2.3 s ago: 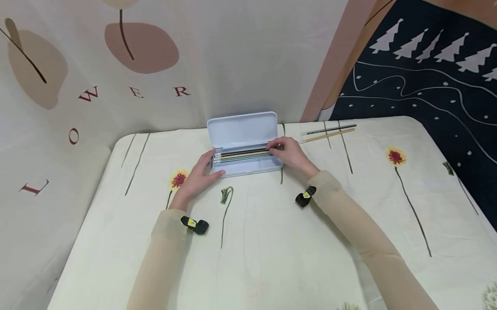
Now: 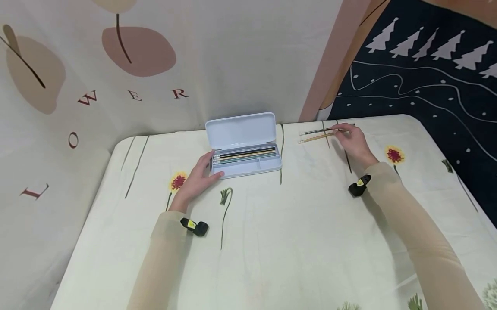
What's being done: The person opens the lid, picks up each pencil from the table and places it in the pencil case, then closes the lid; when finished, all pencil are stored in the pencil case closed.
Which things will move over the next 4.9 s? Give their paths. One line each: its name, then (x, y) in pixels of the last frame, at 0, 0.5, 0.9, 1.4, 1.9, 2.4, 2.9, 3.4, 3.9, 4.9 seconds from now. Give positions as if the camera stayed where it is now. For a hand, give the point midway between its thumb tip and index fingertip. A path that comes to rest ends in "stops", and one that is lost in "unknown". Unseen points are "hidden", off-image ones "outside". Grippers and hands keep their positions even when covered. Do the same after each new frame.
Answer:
yellow pencil: (326, 136) (327, 137) (325, 141) (321, 143) (318, 146) (313, 147) (303, 149) (291, 150) (279, 150) (251, 152)
right hand: (328, 129) (332, 133) (331, 138) (329, 141) (326, 143) (322, 145) (312, 147) (299, 148) (287, 147) (264, 149)

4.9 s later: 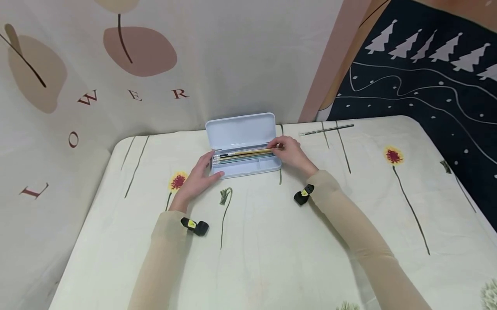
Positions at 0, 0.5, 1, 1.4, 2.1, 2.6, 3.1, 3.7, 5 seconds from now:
right hand: (264, 150) (252, 150) (248, 151) (248, 150) (256, 149) (269, 150) (284, 149) (309, 139) (324, 131)

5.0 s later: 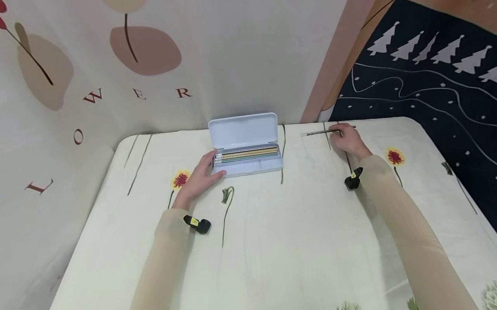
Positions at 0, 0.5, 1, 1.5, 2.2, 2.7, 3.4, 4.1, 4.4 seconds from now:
dark patterned pencil: (328, 131) (328, 138) (325, 140) (318, 142) (300, 145) (291, 148) (271, 151) (248, 155) (244, 156)
right hand: (326, 132) (328, 137) (326, 139) (319, 141) (306, 145) (294, 148) (276, 151) (255, 154) (249, 155)

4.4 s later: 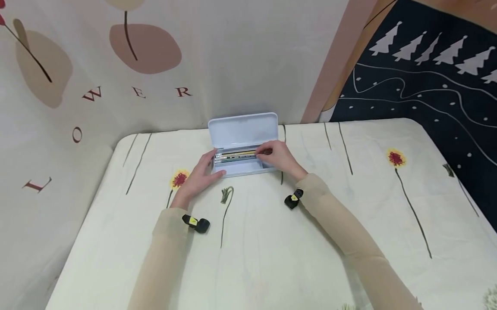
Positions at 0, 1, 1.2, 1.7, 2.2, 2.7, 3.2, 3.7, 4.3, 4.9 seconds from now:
light blue pencil case: (246, 149) (247, 149) (246, 149) (247, 149) (247, 149) (247, 151) (247, 154) (248, 159) stops
left hand: (214, 160) (213, 160) (214, 160) (206, 150) (208, 142) (206, 142) (206, 146) (203, 152) (209, 162) (212, 162)
right hand: (250, 155) (256, 153) (264, 151) (275, 140) (269, 133) (271, 134) (275, 138) (277, 145) (273, 154) (259, 158)

